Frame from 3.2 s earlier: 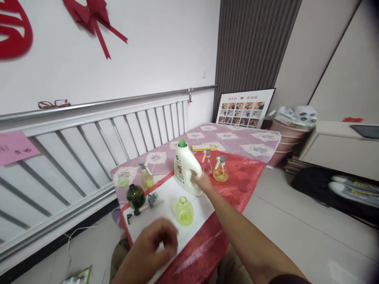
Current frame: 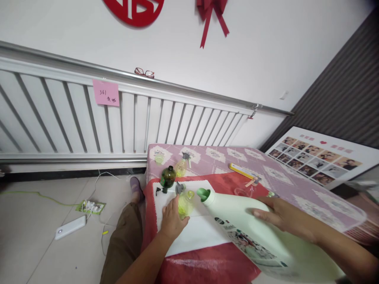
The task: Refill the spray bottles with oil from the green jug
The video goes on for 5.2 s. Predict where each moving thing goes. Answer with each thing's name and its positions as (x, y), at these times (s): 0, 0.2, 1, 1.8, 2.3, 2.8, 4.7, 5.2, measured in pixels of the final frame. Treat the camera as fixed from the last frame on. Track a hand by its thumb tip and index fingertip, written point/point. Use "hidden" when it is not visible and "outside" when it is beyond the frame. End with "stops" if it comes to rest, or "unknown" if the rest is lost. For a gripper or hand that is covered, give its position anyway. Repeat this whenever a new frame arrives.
pale green jug: hidden (266, 235) (264, 228) (265, 225) stops

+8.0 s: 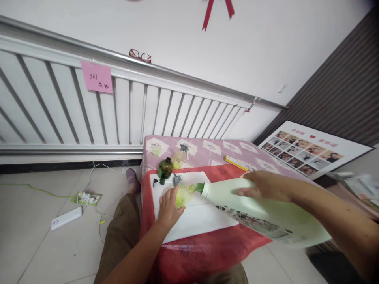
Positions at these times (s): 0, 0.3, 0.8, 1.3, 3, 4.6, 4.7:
pale green jug: (261, 210) (261, 209) (260, 209) (260, 209) (233, 190) (220, 182) (220, 182)
right hand: (236, 191)/(246, 191) (236, 191)/(245, 190) (236, 191)/(247, 191) (236, 191)/(247, 190) (244, 177)/(248, 184) (177, 178)/(177, 174) (179, 175)/(179, 172)

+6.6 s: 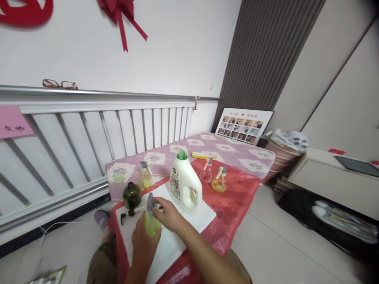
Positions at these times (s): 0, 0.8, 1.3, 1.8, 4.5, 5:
gray trigger spray head: (151, 204) (149, 200) (150, 199) (151, 197) (155, 200) (155, 201)
right hand: (154, 212)/(147, 203) (146, 209)/(151, 197) (148, 208)/(150, 203) (145, 209)/(153, 202) (150, 207)/(154, 202) (148, 207)/(151, 202)

